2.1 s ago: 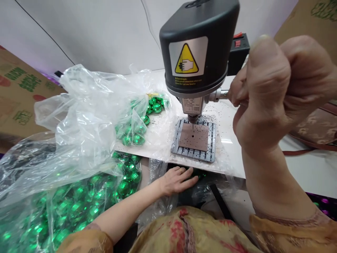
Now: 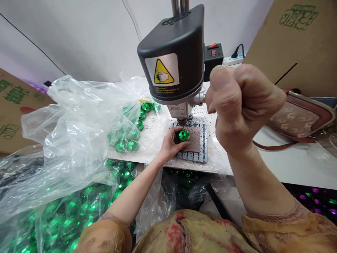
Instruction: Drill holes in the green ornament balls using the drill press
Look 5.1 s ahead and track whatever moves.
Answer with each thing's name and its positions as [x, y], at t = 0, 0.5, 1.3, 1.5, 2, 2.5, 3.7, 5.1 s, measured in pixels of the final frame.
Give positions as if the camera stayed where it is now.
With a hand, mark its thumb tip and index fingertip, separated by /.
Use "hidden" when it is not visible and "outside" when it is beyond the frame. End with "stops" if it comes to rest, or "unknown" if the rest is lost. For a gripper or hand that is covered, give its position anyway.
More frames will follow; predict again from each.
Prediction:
green faceted ornament ball: [140, 126] [140, 126] [140, 126] [140, 126] [140, 126] [140, 126] [174, 132] [181, 135]
metal drill press feed lever: [204, 98] [205, 99] [206, 105] [206, 105] [202, 102] [201, 103] [202, 100] [205, 103]
left hand: [189, 140]/[182, 129] [192, 140]/[184, 131] [192, 141]/[184, 132] [192, 141]/[184, 131] [191, 141]/[182, 131] [189, 186]/[196, 182] [179, 134]/[174, 125] [191, 142]/[185, 130]
right hand: [210, 72]/[226, 114] [208, 95]/[225, 127] [205, 124]/[221, 141] [202, 125]/[218, 136] [209, 87]/[223, 122] [215, 57]/[227, 105] [214, 68]/[230, 111] [207, 114]/[226, 137]

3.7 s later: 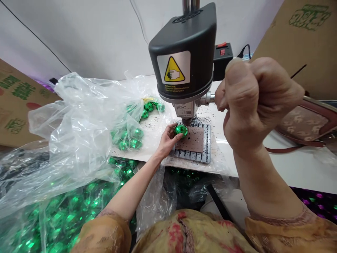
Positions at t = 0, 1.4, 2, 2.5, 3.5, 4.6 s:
green faceted ornament ball: [181, 131] [187, 134] [187, 135] [194, 163] hidden hidden
green faceted ornament ball: [145, 115] [145, 115] [145, 115] [145, 115] hidden [186, 132]
metal drill press feed lever: [213, 98] [214, 102] [214, 105] [213, 103] [208, 96] [213, 98]
left hand: [183, 133]/[178, 124] [195, 142]/[188, 130] [194, 142]/[188, 129] [199, 172]/[196, 159] [154, 106]/[149, 109] [189, 138]/[182, 128]
right hand: [229, 65]/[242, 110] [216, 113]/[235, 137] [211, 129]/[226, 144] [227, 54]/[250, 101] [228, 71]/[242, 108] [229, 80]/[245, 118]

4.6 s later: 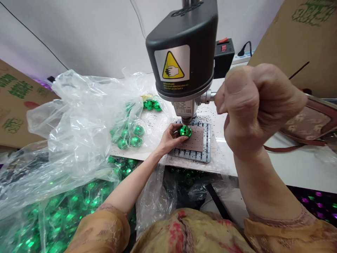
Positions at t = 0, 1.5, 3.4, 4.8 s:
green faceted ornament ball: [156, 106] [156, 106] [154, 110] [193, 132]
left hand: [188, 137]/[182, 127] [194, 142]/[187, 129] [153, 107]/[153, 105] [195, 139]/[187, 129]
right hand: [231, 76]/[247, 117] [211, 128]/[227, 146] [233, 60]/[244, 108] [227, 75]/[239, 117]

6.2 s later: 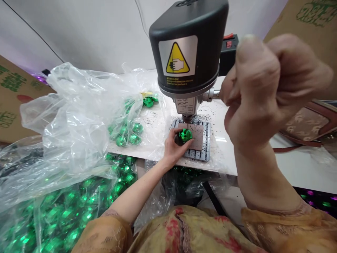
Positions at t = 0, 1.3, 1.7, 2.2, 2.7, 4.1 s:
green faceted ornament ball: [148, 102] hidden [173, 129] [188, 129] stops
metal drill press feed lever: [217, 94] [215, 85] [217, 90] [223, 88] [221, 89] [221, 98]
right hand: [245, 51]/[259, 106] [242, 54]/[250, 99] [244, 55]/[252, 104] [242, 56]/[255, 107] [233, 75]/[244, 118] [216, 109]/[235, 135]

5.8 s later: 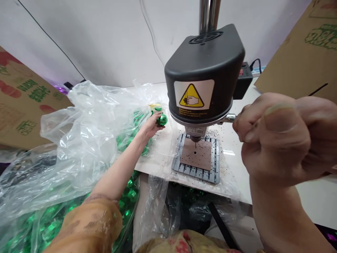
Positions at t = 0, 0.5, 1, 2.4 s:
green faceted ornament ball: [162, 119] [186, 159] [191, 147] [197, 149]
metal drill press feed lever: [231, 118] [237, 126] [246, 127] [244, 127]
left hand: [163, 112]/[164, 112] [189, 164]/[184, 150] [194, 153]/[190, 140] [203, 156]/[195, 144]
right hand: [268, 114]/[266, 147] [267, 111]/[277, 149] [268, 112]/[272, 154] [246, 141]/[264, 170]

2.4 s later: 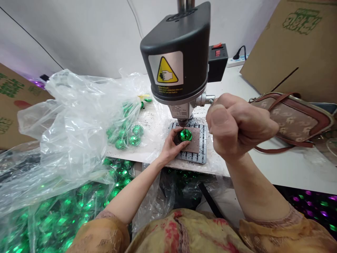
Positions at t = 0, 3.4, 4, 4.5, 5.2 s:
green faceted ornament ball: hidden hidden [150, 122] [172, 130] [184, 135]
metal drill press feed lever: [211, 100] [200, 94] [206, 100] stops
right hand: [211, 110]/[229, 137] [225, 68]/[233, 112] [223, 72]/[232, 113] [224, 69]/[231, 112] [226, 71]/[233, 113]

